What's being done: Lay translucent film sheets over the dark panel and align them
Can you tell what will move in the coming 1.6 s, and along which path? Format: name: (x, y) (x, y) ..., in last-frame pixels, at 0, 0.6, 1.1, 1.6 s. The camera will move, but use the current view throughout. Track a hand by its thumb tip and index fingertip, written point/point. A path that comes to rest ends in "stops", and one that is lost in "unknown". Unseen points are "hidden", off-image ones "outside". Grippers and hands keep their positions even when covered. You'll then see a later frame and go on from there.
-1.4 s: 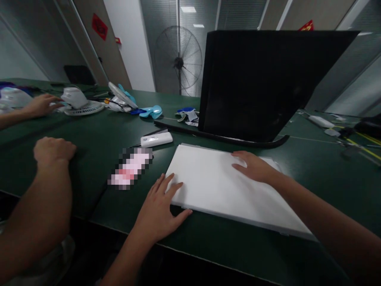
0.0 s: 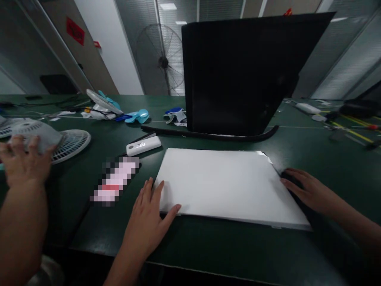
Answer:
left hand: (174, 205)/(163, 185) (173, 204)/(163, 185) (171, 204)/(173, 184) (172, 205)/(169, 185)
right hand: (281, 180)/(279, 172) (268, 171)/(268, 160) (255, 154)/(255, 151) (259, 158)/(259, 155)

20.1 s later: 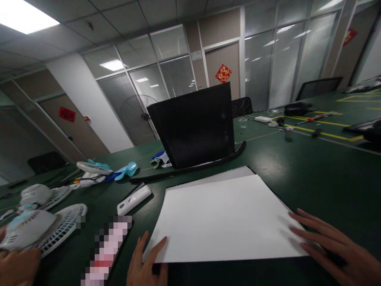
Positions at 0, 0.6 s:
white film sheet: (219, 218) (217, 209)
left hand: (156, 257)/(163, 241) (168, 259)/(171, 237)
right hand: (312, 247)/(290, 226) (293, 239)/(286, 211)

